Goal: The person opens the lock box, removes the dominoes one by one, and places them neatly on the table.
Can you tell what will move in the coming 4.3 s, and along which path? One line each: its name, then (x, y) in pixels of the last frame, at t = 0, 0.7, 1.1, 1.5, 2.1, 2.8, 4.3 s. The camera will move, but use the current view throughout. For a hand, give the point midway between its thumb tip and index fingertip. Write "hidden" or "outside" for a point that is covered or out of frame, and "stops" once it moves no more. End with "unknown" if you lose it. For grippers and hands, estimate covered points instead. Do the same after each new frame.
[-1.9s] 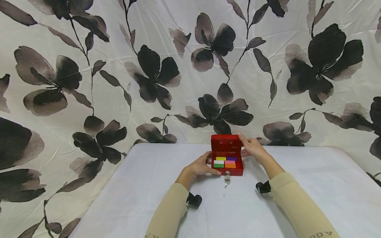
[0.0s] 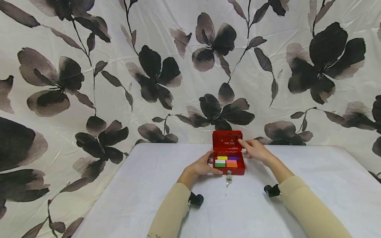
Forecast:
right hand: (234, 142) (234, 151) (230, 157) (229, 160) (228, 162) (227, 163) (229, 159)

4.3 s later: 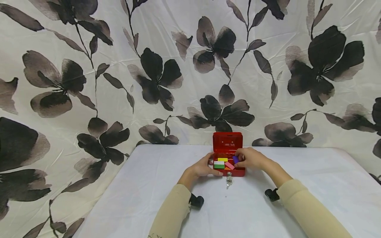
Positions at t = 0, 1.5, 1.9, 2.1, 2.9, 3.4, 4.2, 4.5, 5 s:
purple domino: (236, 159) (249, 156) (250, 158) (250, 159) (249, 161) stops
right hand: (229, 161) (241, 158) (243, 160) (243, 161) (242, 164) (242, 164) (245, 166) (245, 165) (238, 162)

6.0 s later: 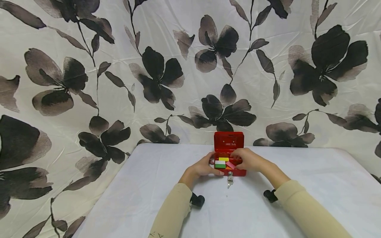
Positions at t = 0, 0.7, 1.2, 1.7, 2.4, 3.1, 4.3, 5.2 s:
pink domino: (231, 165) (230, 164) (231, 165) (231, 164) (231, 164) (231, 163) (231, 163) (232, 156)

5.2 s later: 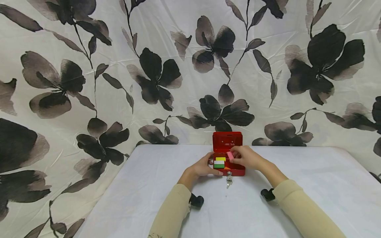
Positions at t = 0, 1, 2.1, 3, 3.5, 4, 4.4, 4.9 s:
pink domino: (230, 156) (241, 157) (256, 159) (257, 163) stops
right hand: (224, 157) (235, 156) (250, 160) (250, 164) stops

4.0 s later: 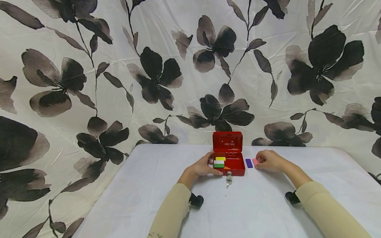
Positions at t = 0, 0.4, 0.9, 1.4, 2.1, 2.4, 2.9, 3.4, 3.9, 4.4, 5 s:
right hand: (249, 163) (250, 162) (252, 163) (249, 161) (233, 159) (229, 159) (227, 160) (225, 161) (222, 163) stops

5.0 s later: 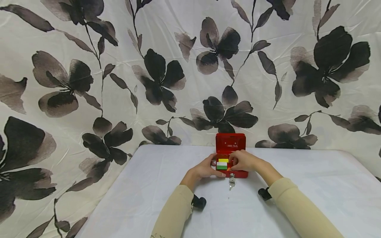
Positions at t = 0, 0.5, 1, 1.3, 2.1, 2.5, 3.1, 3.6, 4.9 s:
orange domino: (230, 167) (231, 168) (230, 166) (231, 166) (232, 167) (232, 168) (231, 167) (231, 165) (240, 161)
right hand: (224, 166) (224, 166) (224, 164) (224, 164) (226, 167) (226, 167) (225, 167) (224, 166) (233, 162)

